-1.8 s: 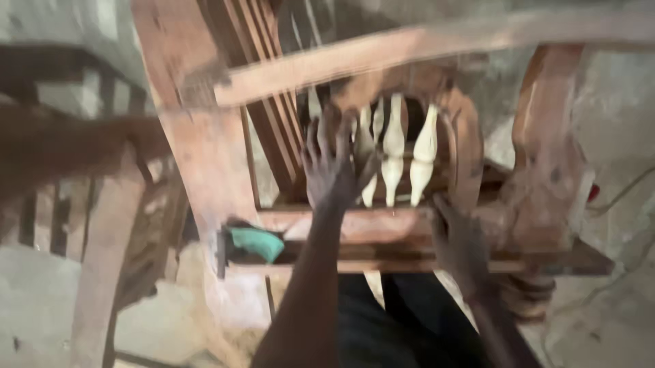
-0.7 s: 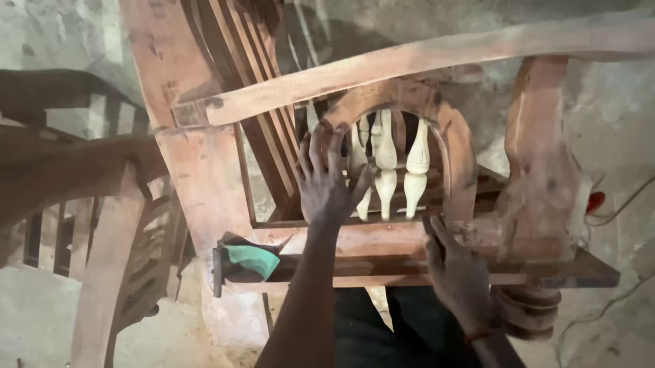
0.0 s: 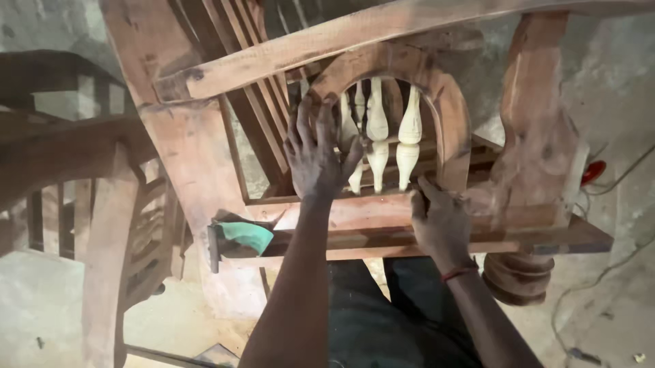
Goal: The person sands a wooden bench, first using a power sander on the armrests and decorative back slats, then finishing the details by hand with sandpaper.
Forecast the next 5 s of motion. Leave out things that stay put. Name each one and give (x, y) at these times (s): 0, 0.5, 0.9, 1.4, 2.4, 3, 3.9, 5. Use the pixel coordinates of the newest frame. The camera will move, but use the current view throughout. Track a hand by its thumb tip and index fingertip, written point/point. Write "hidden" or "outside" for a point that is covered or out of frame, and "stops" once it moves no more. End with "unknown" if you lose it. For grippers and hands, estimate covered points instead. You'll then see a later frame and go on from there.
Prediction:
small folded maroon sandpaper: (421, 187) (425, 187) (429, 186) (423, 187) hidden hidden (476, 185) (480, 181)
left hand: (361, 143)/(326, 102) (361, 143)/(325, 104) (363, 138)/(330, 95) (359, 146)/(324, 105) (354, 132)/(321, 94) (356, 133)/(320, 95) (358, 129)/(321, 91) (354, 126)/(317, 86)
right hand: (416, 198)/(422, 181) (421, 198)/(425, 185) (424, 197)/(426, 186) (422, 195)/(426, 179) (471, 191)/(471, 191) (476, 186)/(476, 191) (475, 191)/(475, 185) (484, 186)/(481, 167)

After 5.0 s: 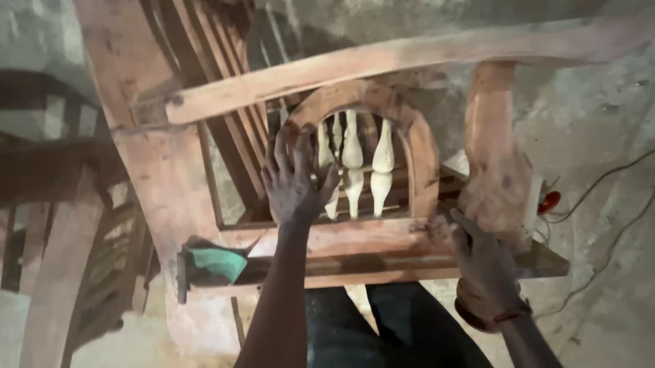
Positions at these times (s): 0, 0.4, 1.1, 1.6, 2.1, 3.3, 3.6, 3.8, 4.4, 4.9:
small folded maroon sandpaper: (450, 218) (450, 203) (452, 194) (453, 187) (457, 178) (492, 121) (481, 183) (516, 145) (478, 104) (483, 128)
left hand: (336, 161)/(303, 122) (337, 164)/(303, 124) (343, 165)/(305, 123) (338, 161)/(304, 123) (327, 162)/(293, 125) (306, 150)/(282, 123) (306, 151)/(284, 127) (308, 150)/(283, 129) (311, 157)/(284, 128) (407, 182)/(369, 156)
right hand: (454, 222)/(451, 204) (454, 213)/(460, 221) (461, 221)/(468, 227) (462, 189)/(461, 182) (470, 180)/(462, 168) (502, 151)/(469, 127) (492, 207)/(470, 177) (506, 157)/(508, 126) (488, 125)/(460, 109) (497, 146)/(479, 126)

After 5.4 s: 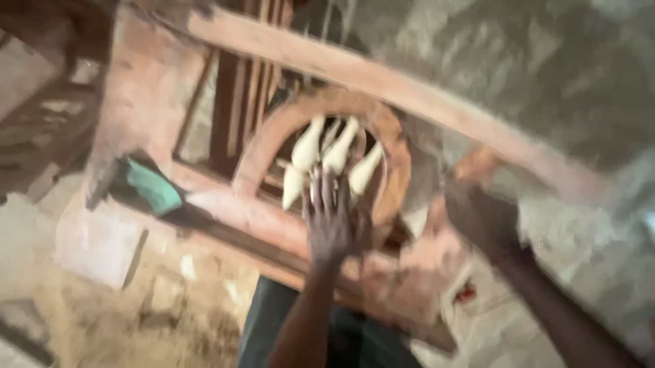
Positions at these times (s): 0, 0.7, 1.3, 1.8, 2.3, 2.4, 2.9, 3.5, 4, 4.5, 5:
small folded maroon sandpaper: (448, 179) (431, 145) hidden hidden hidden (442, 171) (447, 188) (434, 154) (295, 220) (414, 280) outside
left hand: (359, 199)/(335, 164) (353, 191)/(331, 159) (353, 199)/(329, 163) (347, 194)/(323, 157) (358, 202)/(340, 167) (359, 206)/(342, 169) (378, 215)/(347, 176) (316, 168)/(297, 118) (282, 240)/(297, 199) (445, 296)/(452, 253) outside
right hand: (444, 191)/(446, 186) (438, 173)/(451, 167) (436, 175)/(443, 176) (427, 171)/(429, 164) (436, 157)/(446, 161) (439, 158)/(449, 160) (441, 194)/(437, 184) (409, 145)/(410, 127) (287, 234)/(298, 197) (411, 295)/(408, 234) outside

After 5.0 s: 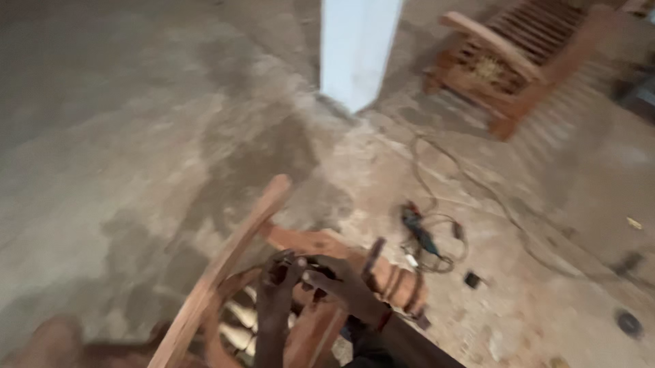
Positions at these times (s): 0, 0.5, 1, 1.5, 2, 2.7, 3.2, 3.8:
small folded maroon sandpaper: (309, 268) (416, 269) (480, 230) (536, 201) (597, 130) outside outside (629, 6)
left hand: (298, 258)/(294, 252) (408, 260)/(403, 255) (471, 229)/(463, 233) (536, 199)/(525, 200) (600, 134)/(593, 137) outside outside (582, 19)/(565, 24)
right hand: (309, 272)/(301, 260) (419, 275)/(408, 265) (500, 231)/(474, 237) (560, 199)/(530, 201) (616, 142)/(595, 136) outside outside (635, 6)/(627, 10)

